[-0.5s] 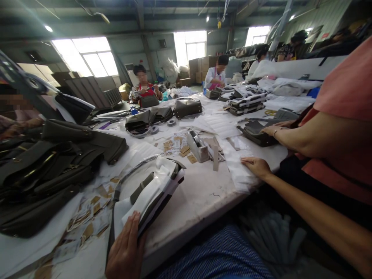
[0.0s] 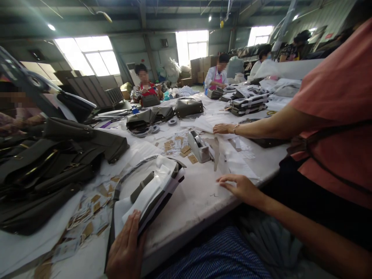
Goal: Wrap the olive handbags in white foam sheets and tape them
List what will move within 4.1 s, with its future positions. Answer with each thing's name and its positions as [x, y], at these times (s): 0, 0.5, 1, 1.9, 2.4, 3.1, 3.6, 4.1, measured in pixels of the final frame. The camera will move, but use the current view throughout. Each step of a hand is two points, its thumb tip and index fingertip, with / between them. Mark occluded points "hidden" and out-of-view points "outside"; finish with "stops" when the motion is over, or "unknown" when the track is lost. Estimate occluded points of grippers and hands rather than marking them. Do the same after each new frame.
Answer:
olive handbag with white foam wrapping: [148, 195] [143, 195] [138, 189] [167, 207] [170, 206] [176, 201] [177, 202] [175, 204]
narrow white foam strip: [231, 184] [201, 232] [181, 213] [155, 188] [145, 184] [154, 216] [164, 225] [160, 214]
left hand: [142, 228]/[137, 214] [140, 227]/[131, 215] [135, 223]/[125, 212] [174, 236]/[179, 221] [175, 234]/[180, 219] [174, 237]/[176, 223] [170, 241]/[169, 227] [172, 239]/[171, 224]
right hand: [222, 183]/[219, 184] [200, 210]/[199, 190] unknown

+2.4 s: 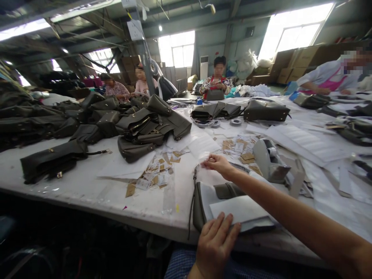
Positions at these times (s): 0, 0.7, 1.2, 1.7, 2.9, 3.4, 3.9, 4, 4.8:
olive handbag with white foam wrapping: [231, 205] [239, 205] [240, 206] [236, 207] [234, 207] [234, 206] [235, 206] stops
narrow white foam strip: [206, 170] [217, 204] [223, 218] [216, 205] [205, 182] [208, 179] [207, 182] [209, 195] [214, 203]
left hand: [233, 235]/[241, 225] [229, 236]/[234, 225] [225, 237]/[226, 223] [226, 236]/[227, 222] [224, 234]/[227, 223] [225, 235]/[228, 222] [225, 234]/[227, 222] [225, 235]/[227, 222] [228, 239]/[223, 222]
right hand: [202, 161]/[206, 161] [232, 221]/[224, 220] [246, 253]/[231, 244] [219, 209]/[212, 198] [205, 171]/[206, 172] [207, 164]/[208, 163] [209, 174]/[209, 174] [213, 187]/[211, 187] [231, 228]/[221, 225]

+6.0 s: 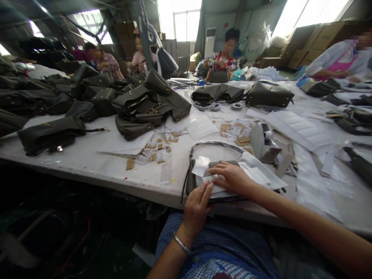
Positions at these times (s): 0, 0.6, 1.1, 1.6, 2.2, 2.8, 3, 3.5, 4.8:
narrow white foam strip: [202, 168] [199, 165] [200, 159] [200, 169] [206, 174] [207, 175] [207, 174] [205, 175] [211, 183]
left hand: [213, 201]/[212, 184] [210, 200]/[211, 189] [211, 200]/[212, 189] [212, 200]/[212, 189] [214, 203]/[210, 188] [215, 204]/[213, 188] [213, 202]/[215, 190] [213, 202]/[214, 192] [211, 202]/[218, 191]
right hand: [212, 179]/[208, 173] [203, 169]/[198, 161] [204, 155]/[206, 153] [209, 165]/[208, 164] [216, 191]/[211, 188] [216, 193]/[215, 194] [214, 170]/[210, 165] [207, 175]/[203, 172] [218, 222]/[214, 222]

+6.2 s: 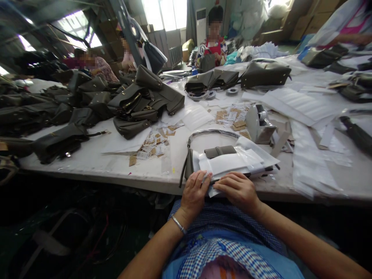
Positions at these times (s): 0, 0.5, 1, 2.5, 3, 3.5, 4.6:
piece of clear tape: hidden hidden hidden hidden [270, 122] [270, 137] [209, 174]
right hand: [220, 187]/[213, 187] [211, 177]/[207, 178] [207, 174]/[211, 174] unknown

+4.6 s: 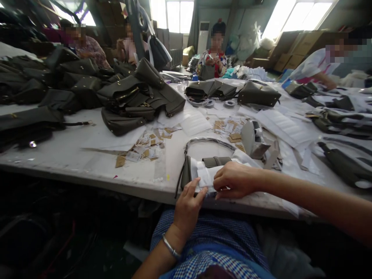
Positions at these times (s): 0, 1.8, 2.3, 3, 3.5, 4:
piece of clear tape: [212, 187] [202, 183] [202, 179] hidden hidden hidden
left hand: [202, 196]/[207, 188] [208, 197]/[208, 186] [207, 196]/[206, 188] [206, 195]/[207, 189] [206, 196]/[211, 185] [187, 168]/[184, 161]
right hand: [218, 197]/[225, 194] [204, 186]/[206, 181] [199, 175]/[202, 168] [198, 171]/[195, 160] [207, 163]/[203, 155] [253, 164]/[250, 160]

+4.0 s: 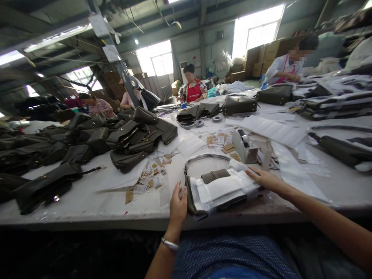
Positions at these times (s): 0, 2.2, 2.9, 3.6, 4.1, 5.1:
olive handbag with white foam wrapping: [220, 187] [199, 154] [206, 178] [204, 179] [208, 174] [213, 174]
narrow white foam strip: [203, 192] hidden [189, 188] [192, 185] [193, 183] [194, 187]
coiled strap in white wrapping: [199, 123] [230, 115] [190, 156] [188, 153] [191, 144] [194, 145]
left hand: [186, 189]/[183, 183] [175, 145]/[182, 159] [178, 144]/[177, 158] [178, 148]/[179, 147] [188, 141]/[185, 137] [190, 140]/[193, 136]
right hand: [245, 170]/[245, 167] [228, 123]/[228, 118] [192, 166]/[187, 159] [183, 165]/[180, 156] [259, 155]/[260, 154] [269, 156]/[268, 157]

